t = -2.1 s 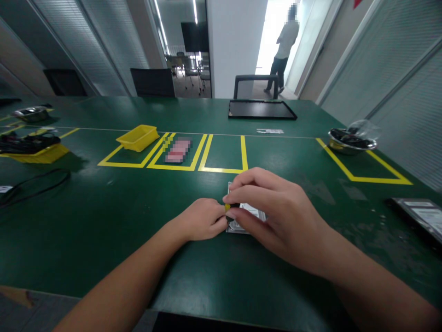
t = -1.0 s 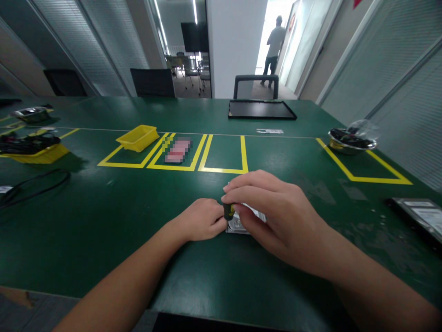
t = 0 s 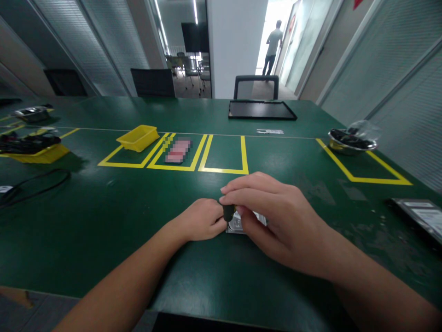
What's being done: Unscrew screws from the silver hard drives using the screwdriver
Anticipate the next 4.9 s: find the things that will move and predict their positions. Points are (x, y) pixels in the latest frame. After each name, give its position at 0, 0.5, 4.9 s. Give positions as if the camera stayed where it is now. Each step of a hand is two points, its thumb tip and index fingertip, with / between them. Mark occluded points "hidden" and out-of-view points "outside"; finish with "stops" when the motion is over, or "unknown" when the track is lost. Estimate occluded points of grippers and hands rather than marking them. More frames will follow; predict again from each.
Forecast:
right hand: (243, 213)/(226, 211) (244, 208)/(229, 209) (238, 210)/(219, 202)

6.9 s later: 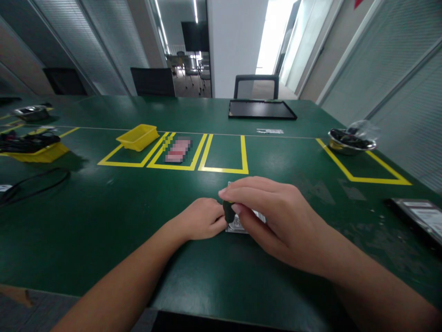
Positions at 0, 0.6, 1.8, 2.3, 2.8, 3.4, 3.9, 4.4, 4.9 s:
right hand: (242, 209)/(220, 202) (242, 210)/(222, 203) (241, 209)/(222, 204) (240, 209)/(221, 204) (239, 210)/(222, 202) (238, 211)/(222, 201) (237, 213)/(223, 203) (233, 214)/(224, 205) (233, 214)/(224, 207)

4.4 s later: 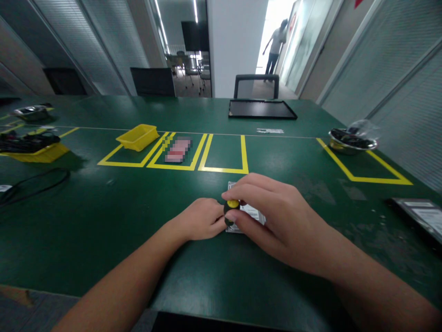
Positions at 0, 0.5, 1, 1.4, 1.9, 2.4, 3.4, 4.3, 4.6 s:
right hand: (233, 215)/(224, 205) (233, 214)/(224, 207) (240, 212)/(220, 201) stops

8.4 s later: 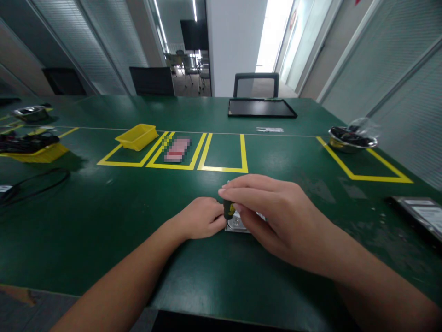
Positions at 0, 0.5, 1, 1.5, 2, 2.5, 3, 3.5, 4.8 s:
right hand: (240, 208)/(221, 202) (239, 208)/(227, 209) (232, 208)/(231, 210) (236, 204)/(227, 205) (236, 208)/(228, 208) (244, 205)/(224, 202) (245, 203)/(224, 196) stops

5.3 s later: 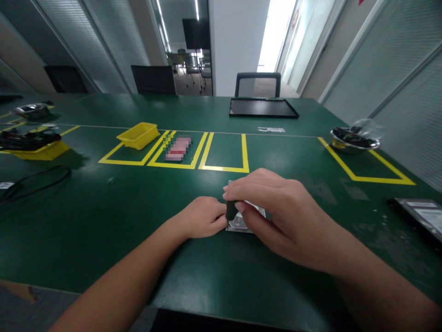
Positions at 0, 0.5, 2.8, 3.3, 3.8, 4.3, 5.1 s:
black and yellow screwdriver: (231, 209) (231, 208) (235, 203) (295, 192) (313, 180) (301, 185) (284, 187)
right hand: (243, 208)/(232, 213) (246, 204)/(226, 203) (226, 216)/(231, 201) (276, 209)/(274, 181) (346, 226)/(300, 171) (289, 202)/(283, 189) (287, 204)/(274, 193)

